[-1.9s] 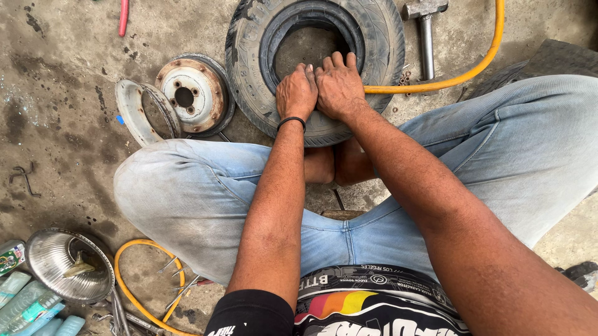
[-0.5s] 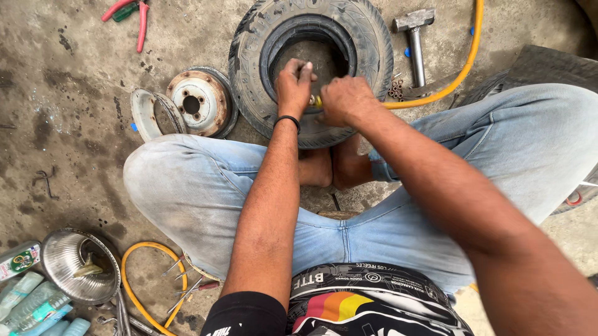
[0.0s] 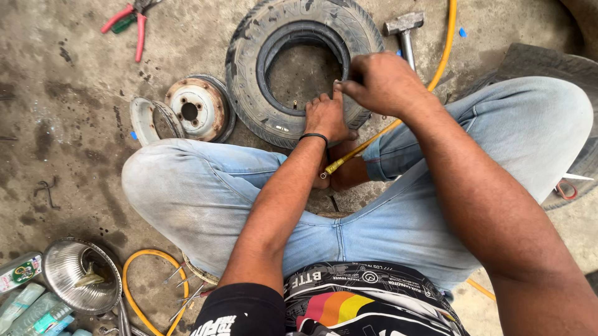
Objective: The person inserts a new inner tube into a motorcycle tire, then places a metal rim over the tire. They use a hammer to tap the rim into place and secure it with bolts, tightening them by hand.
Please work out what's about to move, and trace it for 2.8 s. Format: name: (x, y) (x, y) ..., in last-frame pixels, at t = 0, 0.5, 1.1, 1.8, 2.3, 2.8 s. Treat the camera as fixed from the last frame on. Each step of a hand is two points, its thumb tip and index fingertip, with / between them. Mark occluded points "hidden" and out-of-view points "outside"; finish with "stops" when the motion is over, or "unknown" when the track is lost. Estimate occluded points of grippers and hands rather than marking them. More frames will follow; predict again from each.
black rubber tire: (305, 67) (285, 45) (295, 46) (292, 33) (300, 36) (275, 43)
left hand: (353, 137)/(336, 88) (245, 7)/outside (304, 6)/outside outside outside outside
right hand: (338, 91)/(354, 84) (315, 135)/(328, 113) (305, 116)/(303, 78) (299, 104)/(285, 77) (319, 89)/(310, 63) (276, 50)/(261, 50)

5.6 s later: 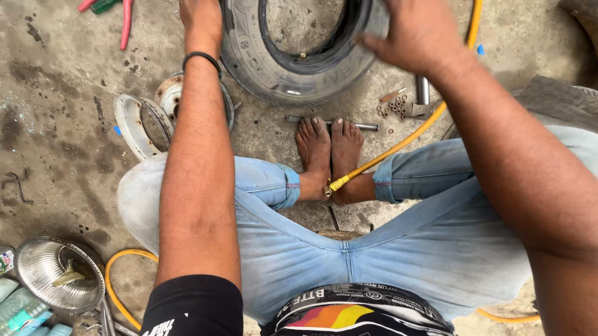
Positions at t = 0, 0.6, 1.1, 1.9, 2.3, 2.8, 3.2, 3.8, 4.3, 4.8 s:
black rubber tire: (304, 28) (296, 17) (315, 38) stops
silver metal rim ring: (142, 126) (142, 126) (142, 126) (107, 32) (399, 75) (346, 75) (328, 60) (320, 43) (317, 40) (314, 29)
left hand: outside (252, 29)/(229, 29) unknown
right hand: (357, 42)/outside (354, 103)/(333, 62) (383, 76)/(376, 23) (395, 50)/(394, 38) (432, 58)/(438, 20) (363, 64)/(361, 33) (374, 55)/(383, 45) (370, 36)/(375, 22) (354, 66)/(372, 31) (364, 63)/(373, 47)

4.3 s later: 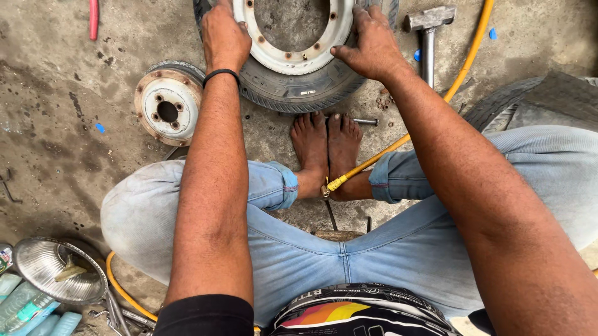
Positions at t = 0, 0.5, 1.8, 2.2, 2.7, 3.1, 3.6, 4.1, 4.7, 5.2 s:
black rubber tire: (295, 35) (295, 35) (289, 24) (288, 20) (279, 18) (280, 18) (277, 20) (278, 14) (278, 15) (287, 17)
silver metal rim ring: (293, 23) (290, 10) (286, 14) stops
steel hammer: (429, 39) (429, 39) (423, 30) (446, 5) outside outside outside outside (343, 31) (270, 113)
left hand: (239, 23)/(231, 13) (306, 46)/(292, 52) (248, 17)/(189, 16) (251, 16)/(192, 14) (242, 22)/(183, 22) (245, 25)/(186, 22) (244, 23)/(184, 20) (246, 21)/(185, 18) (246, 20)/(186, 14) (247, 26)/(188, 16)
right hand: (335, 49)/(352, 9) (345, 46)/(355, 27) (420, 42)/(431, 46) (431, 1)/(441, 14) outside outside outside/(349, 3) (352, 24)/(365, 40) (349, 81)/(356, 82) (293, 117)/(303, 120)

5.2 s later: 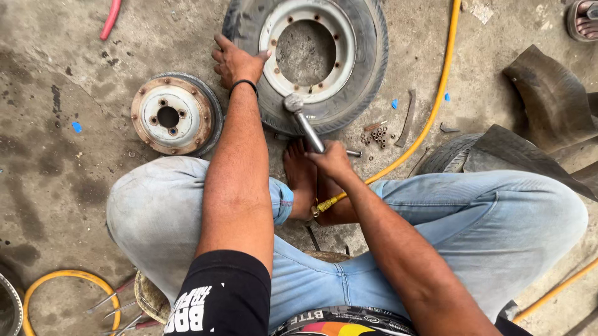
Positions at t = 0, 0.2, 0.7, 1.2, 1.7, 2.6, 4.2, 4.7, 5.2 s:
black rubber tire: (306, 54) (301, 56) (308, 52) (303, 51) (310, 63) (306, 64) hidden hidden (396, 48)
rusty wheel hub drum: (176, 114) (176, 114) (176, 114) (176, 114) (176, 114) (176, 114) (170, 123) (243, 82) (307, 63)
steel hammer: (305, 124) (312, 72) (283, 29) (352, 23) (410, 84) (410, 105) stops
left hand: (266, 53)/(213, 31) (265, 53)/(212, 30) (265, 56)/(211, 30) (266, 52)/(213, 30) (317, 85)/(306, 75) (311, 18)/(302, 10) (195, 124)/(178, 122) (256, 85)/(250, 74) (291, 5)/(285, 12)
right hand: (305, 136)/(311, 141) (312, 115)/(327, 119) (284, 60)/(295, 67) (347, 57)/(353, 65) (394, 85)/(399, 106) (287, 116)/(296, 90) unknown

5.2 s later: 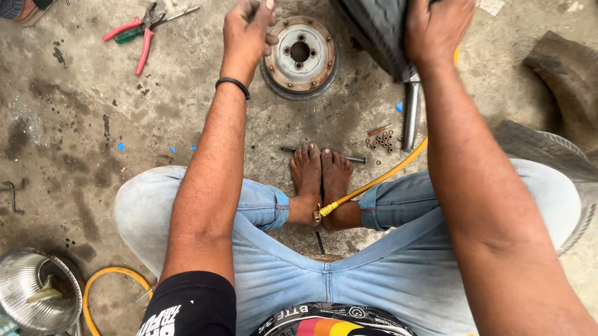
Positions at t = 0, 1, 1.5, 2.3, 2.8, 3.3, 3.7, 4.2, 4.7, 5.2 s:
black rubber tire: (383, 33) (302, 75) (309, 79) (308, 74) (303, 76) (305, 78) (302, 73) (311, 90) (300, 104) (300, 104)
silver metal rim ring: hidden (299, 71) (306, 71) (305, 68) (302, 71) (305, 73) (308, 72) (315, 91) (304, 98) (304, 98)
yellow air hose: (416, 152) (416, 152) (416, 152) (416, 152) (416, 152) (416, 152) (416, 152) (416, 152) (415, 158) (418, 133)
left hand: (269, 5)/(270, 14) (219, 30)/(221, 35) (242, 48)/(232, 44) (239, 47)/(229, 47) (249, 45)/(229, 44) (234, 44)/(228, 51) (217, 36)/(225, 50) (220, 98)/(238, 116) (301, 105)/(301, 103) (326, 114)/(329, 111)
right hand: outside (387, 41)/(393, 48) unknown

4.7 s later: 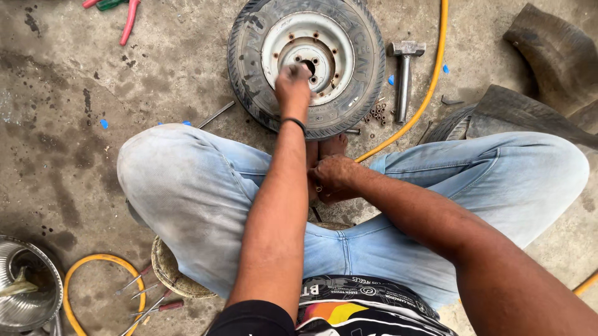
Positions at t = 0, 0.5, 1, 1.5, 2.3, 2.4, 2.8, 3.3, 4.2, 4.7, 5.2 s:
black rubber tire: (306, 61) (306, 61) (306, 61) (306, 61) (306, 61) (306, 61) (306, 61) (306, 61) (317, 57) (317, 55) (316, 42)
silver metal rim ring: (307, 58) (307, 58) (307, 58) (307, 58) (307, 58) (307, 58) (307, 58) (307, 58) (316, 56) (316, 54) (315, 41)
yellow air hose: (420, 112) (435, 80) (443, 96) (456, 102) (459, 101) (459, 101) (459, 102) (458, 103) (447, 106) stops
left hand: (304, 69)/(303, 68) (327, 81)/(329, 80) (330, 79)/(332, 80) (335, 78)/(336, 78) (335, 82)/(338, 81) (335, 83)/(338, 81) (335, 82)/(338, 81) (335, 82)/(338, 82) (226, 51)/(229, 75) (240, 45)/(234, 62) (240, 34)/(230, 44)
right hand: (327, 197)/(324, 185) (342, 99)/(335, 86) (341, 69)/(347, 62) (340, 85)/(343, 79) (337, 89)/(343, 84) (336, 89)/(343, 84) (336, 90)/(342, 85) (335, 90)/(342, 85) (384, 53)/(398, 71) (367, 54)/(382, 70) (371, 43)/(381, 56)

